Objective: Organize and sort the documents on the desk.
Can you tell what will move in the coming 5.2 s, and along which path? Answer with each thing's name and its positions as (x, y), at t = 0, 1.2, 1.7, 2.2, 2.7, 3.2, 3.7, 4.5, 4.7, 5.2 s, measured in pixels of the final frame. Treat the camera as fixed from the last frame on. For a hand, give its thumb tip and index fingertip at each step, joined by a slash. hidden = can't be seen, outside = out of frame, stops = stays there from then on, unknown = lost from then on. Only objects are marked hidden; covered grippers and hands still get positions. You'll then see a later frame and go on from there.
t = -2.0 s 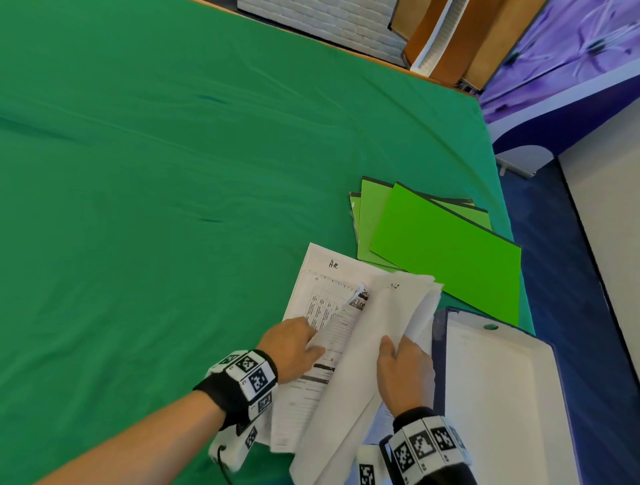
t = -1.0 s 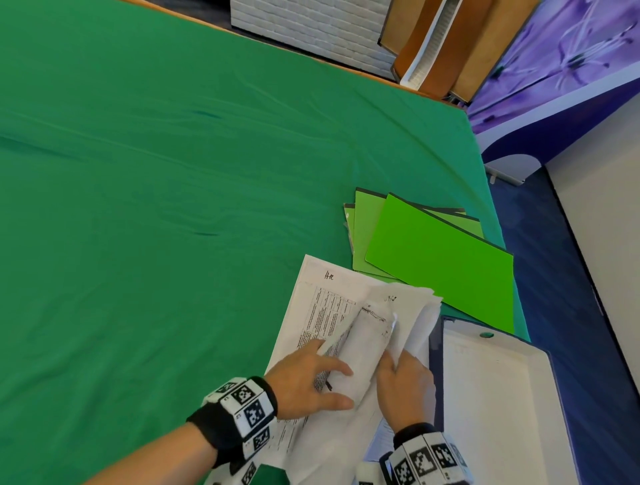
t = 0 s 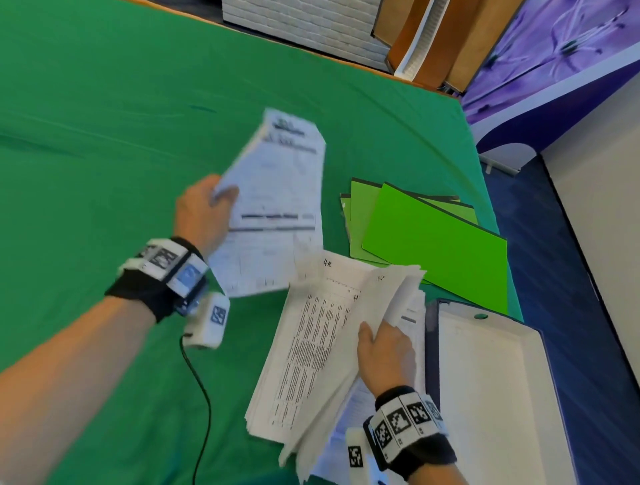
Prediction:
stack of white printed documents: (340, 365) (356, 376) (353, 371) (354, 363) (356, 362) (357, 369) (351, 364) (353, 360) stops
paper form with black marker scribbles: (272, 208) (368, 361) (372, 358) (380, 360) (381, 364) (382, 369) hidden hidden hidden hidden
printed table sheets marked HR: (305, 350) hidden hidden hidden (349, 350) (357, 357) (351, 344) (351, 348) (358, 346) hidden
left hand: (235, 186)/(237, 188) (331, 338)/(317, 332) (339, 337)/(322, 336) (354, 331)/(350, 335) (329, 324)/(323, 323) (355, 322)/(361, 326) (345, 317)/(326, 327) (348, 316)/(336, 339) (356, 320)/(355, 346) (350, 319)/(356, 330)
right hand: (366, 321)/(369, 331) (396, 370)/(410, 356) (348, 352)/(365, 336) (358, 324)/(368, 322) (392, 335)/(401, 317) (373, 323)/(408, 297) (380, 331)/(369, 324) (365, 316)/(362, 323) (362, 308)/(360, 325) (376, 318)/(371, 334)

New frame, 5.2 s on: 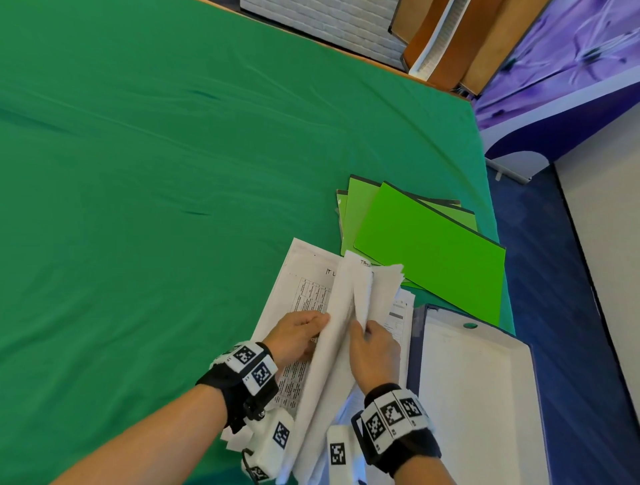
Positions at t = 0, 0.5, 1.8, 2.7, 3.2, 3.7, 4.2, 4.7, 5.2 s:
left hand: (330, 318)/(336, 330) (334, 312)/(324, 332) (333, 297)/(328, 302) (327, 313)/(341, 326) (288, 270)/(295, 240) (305, 267)/(299, 267) (333, 325)/(338, 323) (316, 281)/(315, 260) (327, 262)/(317, 284)
right hand: (357, 319)/(351, 335) (361, 316)/(383, 292) (366, 340)/(413, 298) (358, 310)/(344, 326) (361, 341)/(362, 330) (359, 340)/(361, 327) (356, 339)/(352, 316) (352, 328)/(353, 333) (350, 320)/(349, 337)

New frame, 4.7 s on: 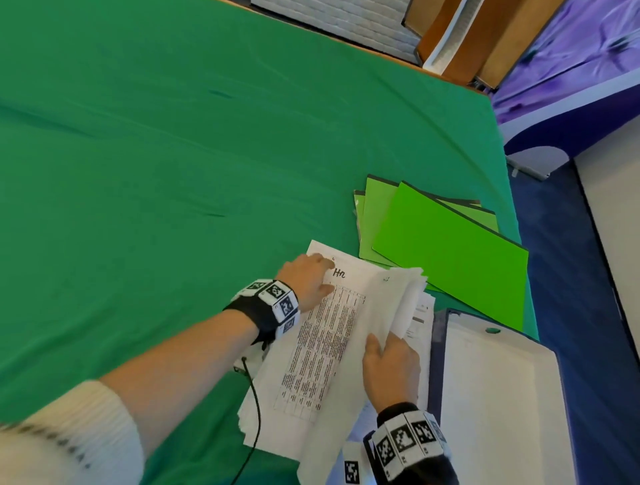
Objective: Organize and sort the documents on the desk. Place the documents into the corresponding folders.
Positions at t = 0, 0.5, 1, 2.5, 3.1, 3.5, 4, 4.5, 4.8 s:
left hand: (336, 285)/(334, 263) (349, 267)/(337, 288) (323, 275)/(325, 261) (321, 254)/(327, 240) (340, 242)/(329, 246) (341, 302)/(351, 327) (322, 267)/(327, 249) (352, 249)/(329, 256) (360, 259)/(350, 256)
right hand: (374, 334)/(374, 338) (372, 326)/(371, 343) (375, 334)/(374, 344) (370, 335)/(373, 346) (370, 335)/(373, 343) (375, 329)/(370, 351) (381, 337)/(377, 352) (384, 338)/(381, 350) (378, 336)/(375, 347)

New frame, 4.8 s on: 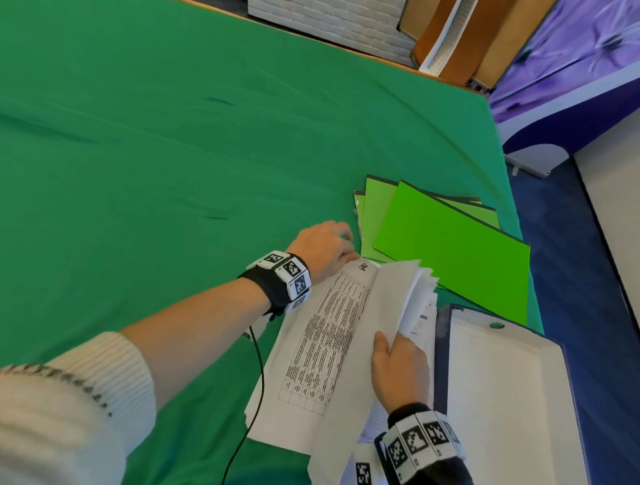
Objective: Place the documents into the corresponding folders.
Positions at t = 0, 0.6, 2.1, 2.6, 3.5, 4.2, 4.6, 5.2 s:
stack of white printed documents: (355, 364) (350, 361) (350, 359) (353, 361) (345, 368) (357, 392) stops
paper form with black marker scribbles: hidden hidden hidden hidden hidden hidden (366, 364) (384, 375)
printed table sheets marked HR: (325, 345) (318, 341) (332, 343) (321, 319) (300, 273) (337, 321) (500, 343) (600, 299)
left hand: (362, 255)/(352, 253) (367, 317)/(372, 329) (339, 289)/(350, 316) (318, 268)/(310, 260) (267, 225)/(272, 236) (306, 273)/(303, 285) (357, 310)/(349, 270) (376, 317)/(360, 287)
right hand: (382, 331)/(379, 343) (372, 313)/(364, 339) (379, 319)/(369, 347) (381, 329)/(378, 350) (372, 349)/(373, 321) (421, 317)/(383, 321) (554, 364)/(543, 364) outside/(629, 338)

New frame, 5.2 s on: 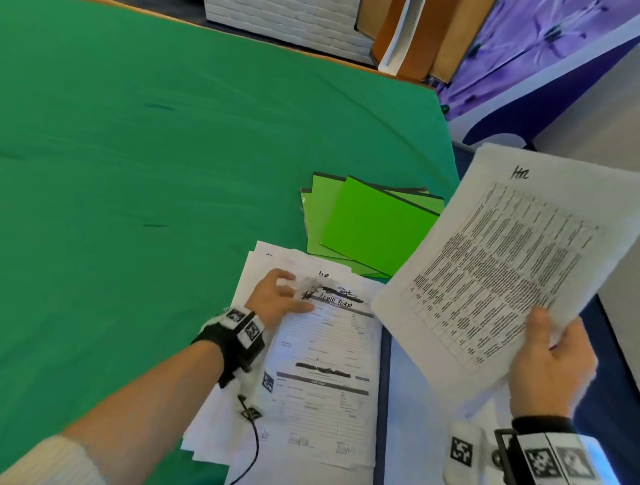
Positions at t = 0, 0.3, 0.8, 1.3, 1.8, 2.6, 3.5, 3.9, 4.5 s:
stack of white printed documents: (290, 372) (290, 372) (290, 372) (290, 372) (290, 372) (288, 363) (285, 356) (284, 357) (279, 362)
paper form with black marker scribbles: (325, 370) (304, 348) (214, 228) (292, 347) (309, 345) hidden hidden hidden hidden
printed table sheets marked HR: (500, 275) (473, 244) (332, 341) (366, 340) hidden hidden hidden hidden hidden
left hand: (313, 313)/(300, 284) (277, 306)/(281, 296) (174, 222)/(176, 211) (257, 311)/(263, 300) (280, 313)/(251, 318) (243, 308)/(234, 307) (253, 295)/(246, 300) (262, 312)/(257, 305) (287, 320)/(276, 314)
right hand: (543, 308)/(531, 310) (500, 288)/(494, 287) (369, 349)/(375, 349) (372, 356)/(379, 346) (282, 338)/(302, 331) (325, 344)/(310, 335) (343, 346)/(325, 335) (342, 345)/(323, 335) (315, 315)/(315, 332)

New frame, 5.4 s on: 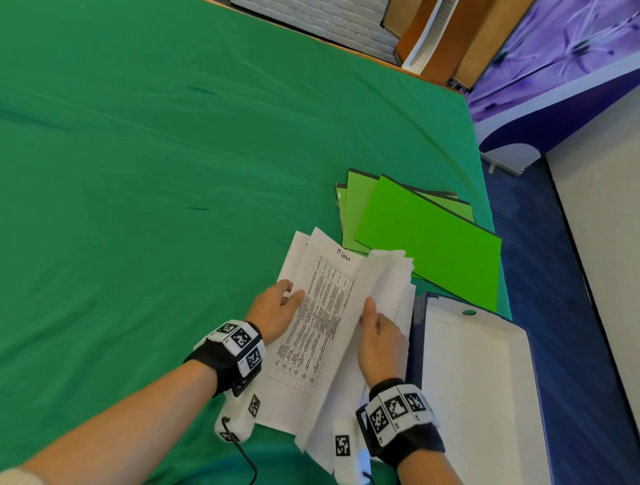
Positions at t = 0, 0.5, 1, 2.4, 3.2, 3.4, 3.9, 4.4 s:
left hand: (302, 290)/(295, 286) (301, 290)/(291, 308) (315, 271)/(310, 252) (316, 306)/(320, 313) (295, 259)/(294, 241) (302, 257)/(296, 236) (302, 239)/(297, 238) (300, 274)/(288, 265)
right hand: (373, 299)/(358, 330) (362, 320)/(358, 315) (368, 332)/(408, 292) (360, 314)/(347, 331) (358, 319)/(360, 330) (360, 319)/(361, 331) (360, 320)/(362, 334) (358, 321)/(357, 336)

